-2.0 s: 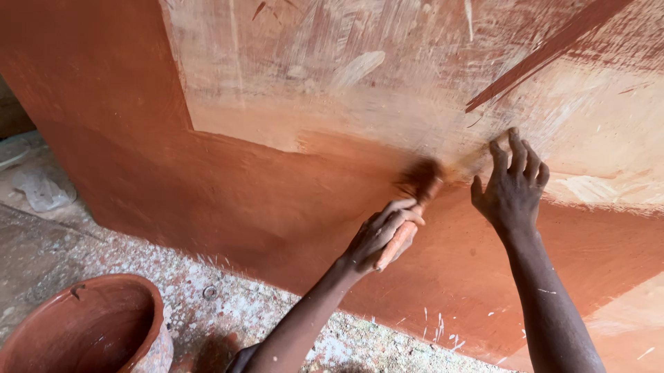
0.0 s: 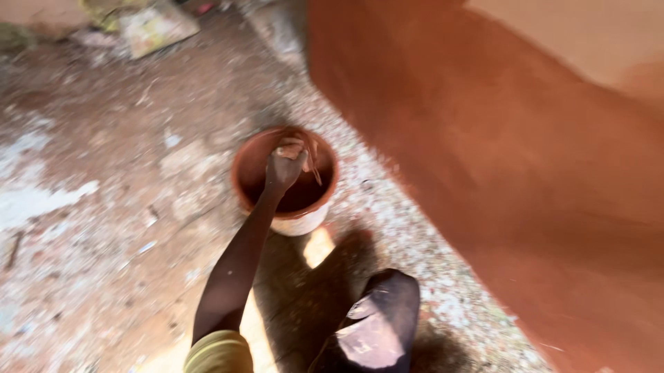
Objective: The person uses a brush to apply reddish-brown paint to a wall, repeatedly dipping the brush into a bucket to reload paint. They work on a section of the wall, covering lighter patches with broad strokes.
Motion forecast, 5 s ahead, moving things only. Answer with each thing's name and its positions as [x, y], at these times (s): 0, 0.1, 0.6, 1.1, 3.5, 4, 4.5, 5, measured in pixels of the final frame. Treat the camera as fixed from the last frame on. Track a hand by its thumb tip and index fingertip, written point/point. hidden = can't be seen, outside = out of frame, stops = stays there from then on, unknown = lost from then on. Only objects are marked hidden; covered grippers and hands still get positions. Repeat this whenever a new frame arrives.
paintbrush coated in reddish-brown paint: [295, 153] [282, 165] [280, 189] [276, 178] hidden hidden hidden hidden
left hand: [306, 152]/[302, 147] [291, 163]/[288, 161] [282, 184]/[281, 185] [270, 168]/[266, 169] unknown

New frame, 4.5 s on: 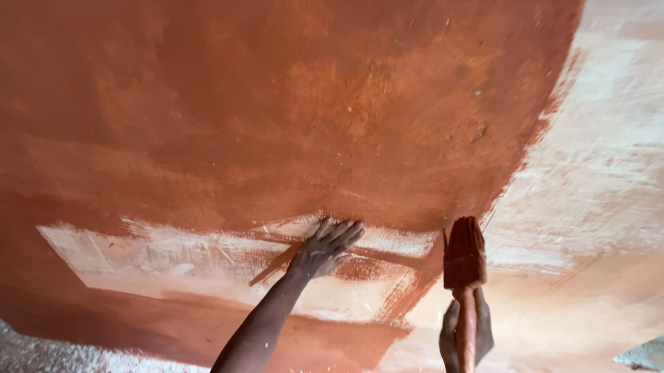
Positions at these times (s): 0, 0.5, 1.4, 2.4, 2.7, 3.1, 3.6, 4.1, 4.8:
paintbrush coated in reddish-brown paint: [466, 290] [423, 311] [269, 272] [270, 280] [303, 282] [344, 293] [402, 291] [384, 308] [412, 298]
left hand: [350, 262]/[362, 232] [354, 261]/[362, 230] [232, 226]/[224, 195] [262, 236]/[256, 210] [259, 237]/[253, 210] [261, 231]/[254, 207] [310, 241]/[312, 217] [357, 247]/[364, 223] [386, 229]/[390, 189]
right hand: [456, 302]/[471, 285] [415, 321]/[429, 306] [260, 284]/[276, 263] [267, 286]/[271, 282] [306, 285]/[298, 289] [331, 294]/[344, 285] [415, 298]/[399, 298] [388, 328]/[391, 302] [412, 320]/[411, 298]

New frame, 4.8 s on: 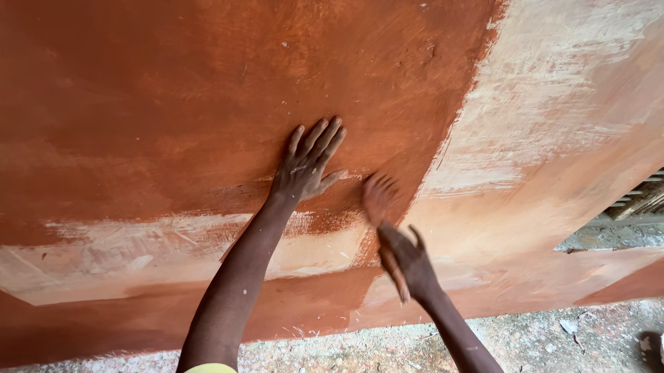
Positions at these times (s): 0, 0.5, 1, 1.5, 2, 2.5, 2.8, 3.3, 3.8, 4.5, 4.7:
paintbrush coated in reddish-brown paint: [383, 234] [452, 196] [372, 230] [340, 231] [393, 208] [339, 223] [350, 218] [327, 215] [240, 237] [235, 240] [253, 231]
left hand: [346, 174]/[342, 129] [346, 170]/[344, 130] [345, 173]/[340, 127] [326, 168]/[336, 131] [253, 166]/[262, 136] [232, 163]/[238, 136] [223, 166]/[229, 140] [195, 173]/[194, 148] [187, 177]/[187, 155] [194, 180]/[193, 157] [177, 182]/[174, 161]
right hand: [386, 255]/[382, 235] [433, 216]/[451, 198] [378, 249]/[369, 226] [345, 253]/[345, 224] [378, 221]/[388, 198] [336, 236]/[342, 217] [325, 229]/[347, 210] [323, 217]/[331, 200] [241, 254]/[249, 227] [230, 257]/[250, 235] [253, 243]/[260, 225]

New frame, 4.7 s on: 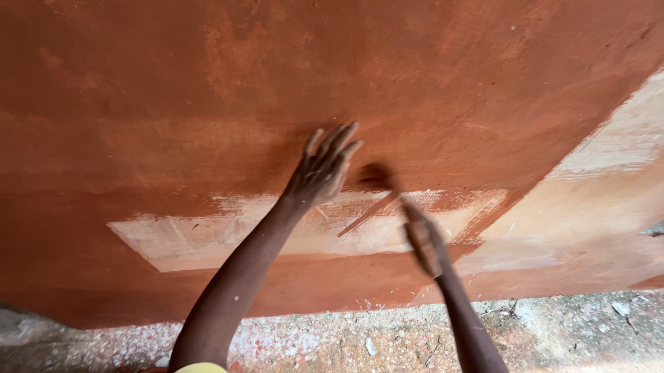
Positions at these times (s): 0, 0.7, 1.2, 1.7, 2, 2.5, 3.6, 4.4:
paintbrush coated in reddish-brown paint: [406, 210] [375, 222] [338, 221] [388, 226] [314, 223] [375, 221] [321, 210] [365, 218]
left hand: [342, 160]/[354, 139] [311, 194]/[303, 172] [329, 238]/[306, 215] [393, 247]/[383, 218] [323, 238]/[309, 220] [376, 245]/[366, 215] [323, 229]/[319, 214] [393, 237]/[371, 220]
right hand: [412, 222]/[407, 205] [375, 237]/[379, 219] [336, 237]/[343, 215] [380, 245]/[379, 232] [319, 235]/[316, 225] [365, 238]/[372, 221] [333, 224]/[328, 213] [394, 231]/[379, 219]

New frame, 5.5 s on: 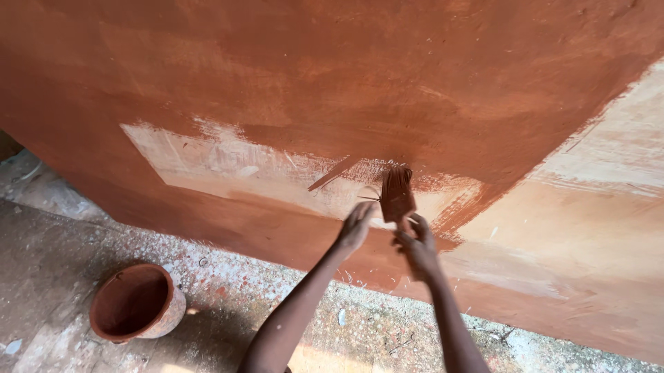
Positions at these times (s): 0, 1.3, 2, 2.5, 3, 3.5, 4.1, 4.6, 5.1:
paintbrush coated in reddish-brown paint: [402, 216] [472, 225] [451, 221] [461, 231] [459, 226] [458, 199] [499, 209] [462, 247] [488, 195]
left hand: [373, 207]/[375, 206] [366, 204]/[360, 197] [384, 218]/[382, 208] [373, 217]/[372, 204] [377, 224]/[376, 212] [383, 229]/[382, 216] [406, 215]/[404, 203] [406, 228]/[404, 216] [406, 231]/[404, 219]
right hand: [403, 230]/[411, 216] [454, 233]/[479, 222] [435, 227]/[461, 219] [448, 234]/[471, 228] [455, 237]/[466, 224] [453, 214]/[465, 200] [504, 213]/[490, 225] [463, 247]/[457, 259] [487, 210]/[477, 206]

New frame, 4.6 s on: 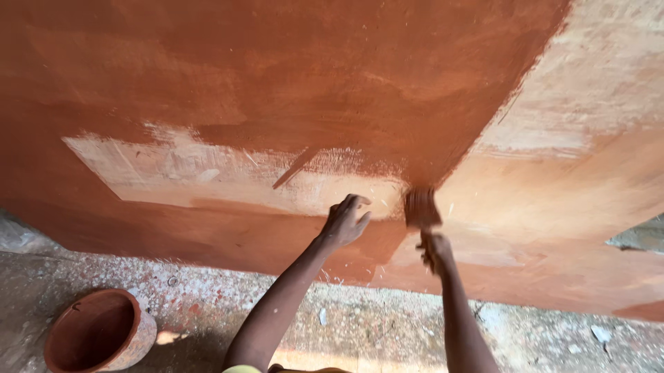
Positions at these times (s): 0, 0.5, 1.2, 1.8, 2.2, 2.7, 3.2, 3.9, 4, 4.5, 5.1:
paintbrush coated in reddish-brown paint: [425, 228] [438, 174] [363, 193] [351, 198] [316, 196] [213, 173] [162, 165] [192, 169] [207, 169] [155, 167] [214, 176]
left hand: [370, 214]/[367, 203] [371, 217]/[368, 206] [342, 215]/[339, 204] [249, 190]/[245, 179] [219, 194]/[216, 182] [169, 182]/[167, 176] [164, 187]/[168, 172] [190, 189]/[191, 176] [192, 191]/[202, 178] [152, 187]/[152, 177] [197, 194]/[208, 183]
right hand: [426, 227]/[422, 239] [439, 187]/[431, 185] [362, 208]/[372, 197] [339, 209]/[357, 204] [297, 204]/[317, 195] [204, 199]/[226, 180] [182, 191]/[191, 173] [182, 188]/[200, 177] [186, 187]/[213, 179] [151, 204]/[168, 188] [216, 176]/[221, 172]

